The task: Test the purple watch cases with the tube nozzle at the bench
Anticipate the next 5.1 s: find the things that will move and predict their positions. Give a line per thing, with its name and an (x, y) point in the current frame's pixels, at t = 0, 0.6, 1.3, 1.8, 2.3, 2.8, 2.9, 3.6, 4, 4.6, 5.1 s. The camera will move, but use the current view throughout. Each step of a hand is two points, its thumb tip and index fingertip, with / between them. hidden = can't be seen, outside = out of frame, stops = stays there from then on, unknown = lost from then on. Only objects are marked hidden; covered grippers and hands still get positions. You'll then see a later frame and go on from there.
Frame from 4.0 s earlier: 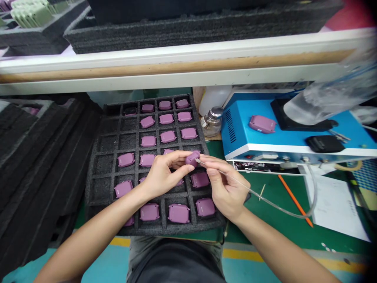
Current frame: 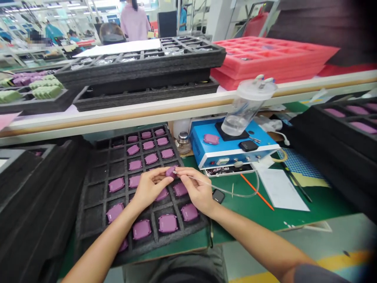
clear tube with nozzle: (229, 193) (221, 198) (224, 196) (225, 192) (218, 189) (218, 189) (218, 189) (220, 188) (223, 186) stops
purple watch case: (171, 172) (120, 173) (118, 170) stops
purple watch case: (118, 145) (118, 144) (117, 144) (172, 173) (170, 172) (171, 173) (171, 173) (172, 172) stops
left hand: (174, 179)/(173, 170) (115, 170)/(122, 167) (120, 147)/(121, 145) (175, 181)/(172, 176) (175, 182)/(173, 176) (176, 182)/(174, 176) (176, 182)/(174, 177) (175, 182)/(173, 176) stops

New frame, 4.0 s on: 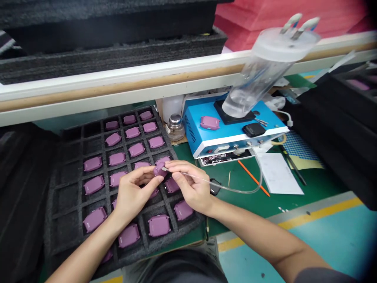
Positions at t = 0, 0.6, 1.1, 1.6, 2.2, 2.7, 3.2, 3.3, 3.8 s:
clear tube with nozzle: (227, 189) (228, 188) (229, 188) (229, 188) (229, 188) (230, 204) (225, 214) (234, 222) (234, 222)
purple watch case: (161, 167) (161, 167) (161, 166) (161, 167) (161, 167) (155, 169) (94, 155) stops
black foam tray of purple cases: (118, 185) (118, 185) (118, 185) (118, 185) (118, 185) (118, 185) (118, 185) (123, 199) (124, 207)
left hand: (165, 178)/(160, 171) (165, 179)/(161, 171) (164, 178)/(160, 171) (165, 178)/(160, 171) (165, 178)/(160, 171) (146, 172)/(149, 161) (86, 156)/(91, 146) (75, 172)/(75, 157) outside/(54, 265)
right hand: (174, 174)/(167, 173) (174, 173)/(167, 172) (174, 173)/(167, 172) (174, 173)/(167, 172) (174, 173)/(167, 173) (176, 178)/(170, 178) (174, 171)/(177, 158) (171, 173)/(177, 154) (167, 171)/(166, 167)

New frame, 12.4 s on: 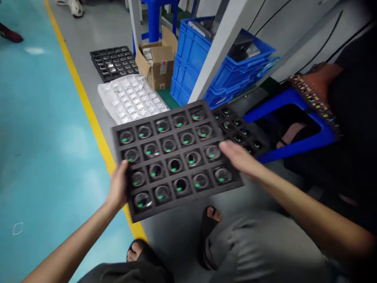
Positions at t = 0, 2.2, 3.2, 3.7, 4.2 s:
black foam tray of round watch parts: (174, 157) (94, 196) hidden hidden hidden
black foam tray of round watch parts: (237, 132) hidden (134, 182) stops
black foam tray of round watch parts: hidden (225, 146) (220, 142) (215, 143) (167, 173)

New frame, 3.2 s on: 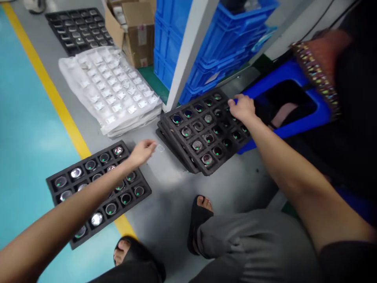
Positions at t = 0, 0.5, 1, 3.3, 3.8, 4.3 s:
black foam tray of round watch parts: (209, 129) (204, 131) (150, 167) hidden hidden hidden
black foam tray of round watch parts: hidden hidden (205, 132) (104, 197) (92, 186) (92, 186)
right hand: (227, 102)/(229, 101) (236, 104)/(233, 114) (175, 145)/(176, 155) (141, 164)/(146, 172) (148, 153)/(152, 157) (230, 112)/(228, 119)

